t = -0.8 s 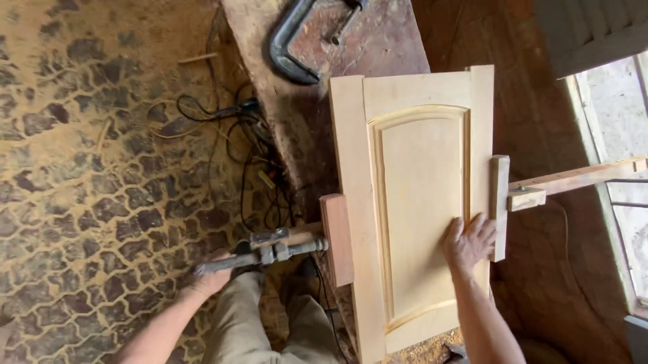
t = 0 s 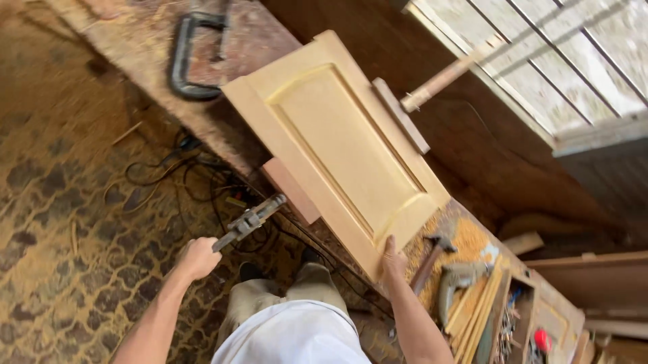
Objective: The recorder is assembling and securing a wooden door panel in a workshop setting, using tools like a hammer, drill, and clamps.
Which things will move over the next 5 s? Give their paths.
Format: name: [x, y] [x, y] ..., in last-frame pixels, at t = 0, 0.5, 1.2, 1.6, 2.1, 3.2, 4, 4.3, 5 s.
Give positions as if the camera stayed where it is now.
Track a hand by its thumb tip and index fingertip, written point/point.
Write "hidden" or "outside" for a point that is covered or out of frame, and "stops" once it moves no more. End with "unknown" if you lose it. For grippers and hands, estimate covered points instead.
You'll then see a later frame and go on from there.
claw hammer with dark wooden handle: [427, 263] [428, 262] [423, 230] [456, 184] [462, 184] [357, 61] [250, 194] [178, 304] [277, 227]
light wooden door panel: [339, 152] [346, 160] [346, 160] [342, 201] [340, 200] [360, 221] [375, 184] [355, 186] [359, 186]
long wooden bar clamp with metal screw: [258, 215] [233, 230] [476, 128] stops
left hand: [220, 258]/[214, 259] [199, 271]/[189, 270] [441, 235]/[430, 233] [454, 187]/[457, 185] [464, 192]/[460, 198] [349, 47]/[343, 52] [238, 176]/[246, 189] [152, 285]/[176, 284] [266, 197]/[272, 208]
right hand: [389, 238]/[390, 252] [404, 272]/[418, 274] [406, 276]/[419, 267] [414, 245]/[400, 244] [409, 244]/[396, 244] [444, 234]/[447, 244] [431, 137]/[439, 132] [353, 102]/[360, 105] [346, 107]/[359, 118]

